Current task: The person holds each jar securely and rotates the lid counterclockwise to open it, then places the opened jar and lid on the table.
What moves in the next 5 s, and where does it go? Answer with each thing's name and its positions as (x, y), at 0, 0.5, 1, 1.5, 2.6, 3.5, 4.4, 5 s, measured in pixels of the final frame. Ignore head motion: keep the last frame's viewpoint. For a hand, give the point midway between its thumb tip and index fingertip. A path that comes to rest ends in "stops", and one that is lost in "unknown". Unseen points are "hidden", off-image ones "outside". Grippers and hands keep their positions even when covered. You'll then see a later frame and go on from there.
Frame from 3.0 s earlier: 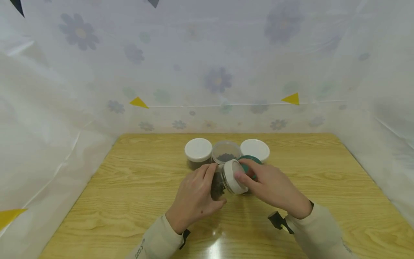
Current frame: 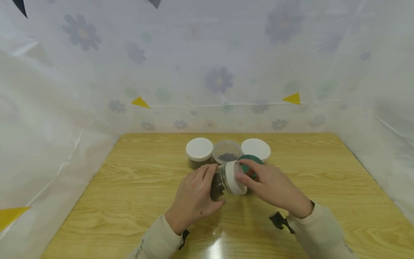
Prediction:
small clear glass jar with dark contents: (217, 183) (218, 183) (217, 182) (218, 181) (218, 181) (218, 184) (216, 179) (184, 159)
small white jar lid: (235, 178) (235, 179) (235, 178) (235, 177) (236, 176) (236, 179) (241, 175) (251, 171)
left hand: (224, 184) (223, 184) (223, 183) (223, 182) (224, 182) (223, 184) (218, 181) (187, 158)
right hand: (238, 169) (235, 174) (236, 173) (238, 166) (240, 165) (234, 173) (239, 170) (250, 166)

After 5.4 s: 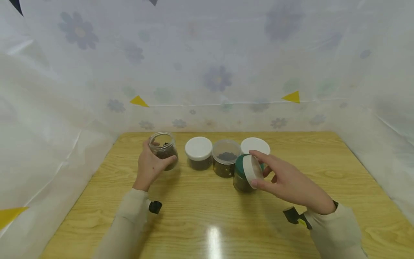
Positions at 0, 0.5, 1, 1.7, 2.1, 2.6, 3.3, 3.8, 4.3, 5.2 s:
small clear glass jar with dark contents: (164, 150) (153, 147) (152, 149) stops
small white jar lid: (253, 171) (253, 171) (255, 170) (257, 170) (265, 165) (284, 156) (291, 155) stops
left hand: (166, 147) (155, 142) (153, 145) (155, 139) (189, 152) (201, 161) (205, 167) (202, 169) (202, 169) (237, 164)
right hand: (251, 166) (253, 167) (255, 166) (257, 167) (266, 162) (285, 153) (293, 154) (292, 157) (291, 147) (283, 150)

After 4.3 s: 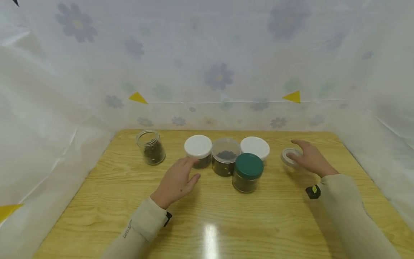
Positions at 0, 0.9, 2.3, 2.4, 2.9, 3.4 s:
wide clear jar with dark contents: (246, 183) (246, 183) (247, 182) (247, 183) (247, 177) (223, 179)
green jar lid: (249, 165) (249, 165) (256, 169) (255, 170) (245, 156) (223, 154)
left hand: (202, 168) (237, 163) (258, 170) (258, 171) (246, 157) (228, 154)
right hand: (290, 147) (283, 150) (281, 155) (281, 156) (280, 156) (276, 155)

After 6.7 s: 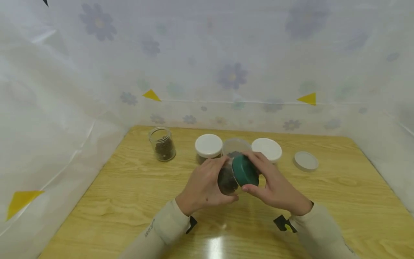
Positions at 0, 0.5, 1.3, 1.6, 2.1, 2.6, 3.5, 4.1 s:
right hand: (242, 169) (247, 163) (243, 169) (243, 168) (246, 166) (247, 162) (246, 162) (245, 166)

